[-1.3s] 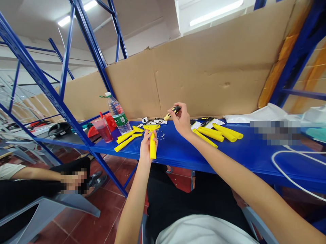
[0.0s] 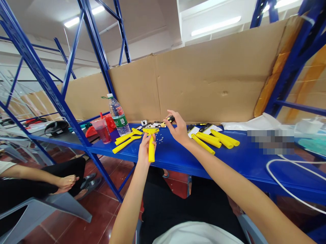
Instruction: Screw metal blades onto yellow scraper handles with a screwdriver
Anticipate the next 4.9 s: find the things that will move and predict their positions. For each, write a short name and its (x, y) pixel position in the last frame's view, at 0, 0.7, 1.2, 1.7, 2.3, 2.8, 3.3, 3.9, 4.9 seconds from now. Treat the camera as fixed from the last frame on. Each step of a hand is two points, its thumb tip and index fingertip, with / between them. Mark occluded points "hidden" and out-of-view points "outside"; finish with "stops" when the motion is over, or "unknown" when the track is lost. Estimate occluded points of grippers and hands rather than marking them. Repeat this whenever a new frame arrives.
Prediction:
right hand: (165, 120)/(166, 111) (163, 123)/(164, 118) (168, 116)/(172, 108) (168, 116)/(174, 107) (168, 118)/(174, 106) (168, 118)/(176, 105) (167, 118)/(175, 106) (165, 120)/(169, 108) (166, 119)/(172, 105)

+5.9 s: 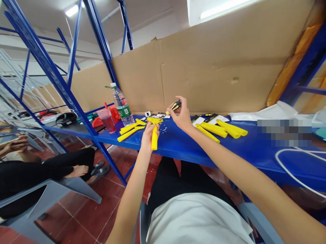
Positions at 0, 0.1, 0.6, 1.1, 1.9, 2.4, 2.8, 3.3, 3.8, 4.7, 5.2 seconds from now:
right hand: (168, 109)/(174, 96) (167, 109)/(175, 96) (169, 108)/(176, 92) (168, 108)/(174, 94) (168, 108)/(175, 95) (171, 105)/(180, 91) (171, 107)/(178, 94) (165, 116)/(166, 103) (165, 115)/(167, 102) (166, 113)/(170, 101) (171, 107)/(177, 95)

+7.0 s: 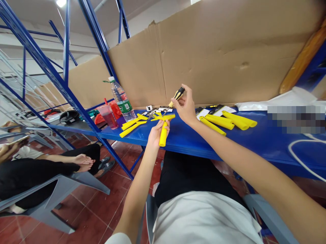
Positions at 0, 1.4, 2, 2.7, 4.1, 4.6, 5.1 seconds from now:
yellow scraper with metal blade: (165, 128) (168, 128) (174, 131) (176, 133) (173, 132) stops
black and yellow screwdriver: (176, 97) (178, 96) (202, 116) (206, 114) (204, 117) stops
left hand: (163, 120)/(162, 117) (170, 122)/(165, 119) (180, 126)/(172, 122) (184, 126)/(176, 123) (182, 126)/(173, 123) stops
right hand: (172, 98)/(182, 82) (175, 100)/(182, 82) (203, 121)/(204, 113) (202, 117)/(208, 108) (202, 117)/(207, 112) (200, 118)/(206, 111) (200, 118)/(206, 109)

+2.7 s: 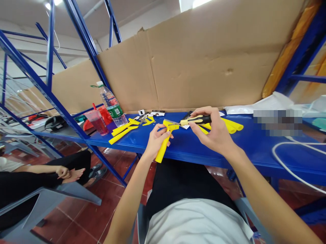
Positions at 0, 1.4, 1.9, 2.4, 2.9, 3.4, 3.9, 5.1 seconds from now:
black and yellow screwdriver: (193, 121) (192, 123) (190, 123) stops
left hand: (173, 132)/(165, 128) (170, 132)/(163, 129) (169, 131)/(161, 128) (168, 131)/(161, 127) (166, 130)/(158, 126) (167, 130)/(158, 127) (166, 129)/(157, 127) (169, 131)/(161, 128)
right hand: (189, 124)/(194, 115) (190, 124)/(194, 118) (187, 124)/(193, 117) (187, 124)/(193, 115) (186, 126)/(187, 119) (186, 123)/(190, 123) (186, 124)/(188, 124) (187, 127)/(193, 117)

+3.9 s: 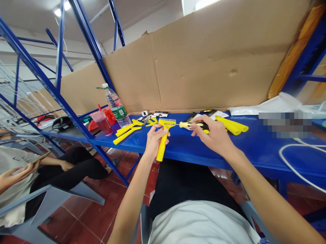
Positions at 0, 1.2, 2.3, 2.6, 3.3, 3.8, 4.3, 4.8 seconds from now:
right hand: (190, 125)/(192, 125) (191, 127)/(197, 117) (187, 129)/(194, 120) (190, 128)/(193, 122) (189, 127)/(190, 123) (188, 127)/(191, 122) stops

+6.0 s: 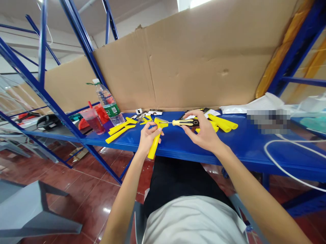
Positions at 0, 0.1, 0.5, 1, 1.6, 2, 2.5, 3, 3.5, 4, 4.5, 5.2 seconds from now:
right hand: (182, 127)/(184, 118) (182, 126)/(185, 118) (183, 124)/(186, 116) (183, 124)/(187, 116) (182, 127)/(186, 120) (183, 127)/(184, 122) (180, 125)/(185, 124) (180, 125)/(188, 121) (180, 125)/(188, 124) (181, 124)/(190, 125) (182, 122)/(191, 124) (181, 125)/(189, 126)

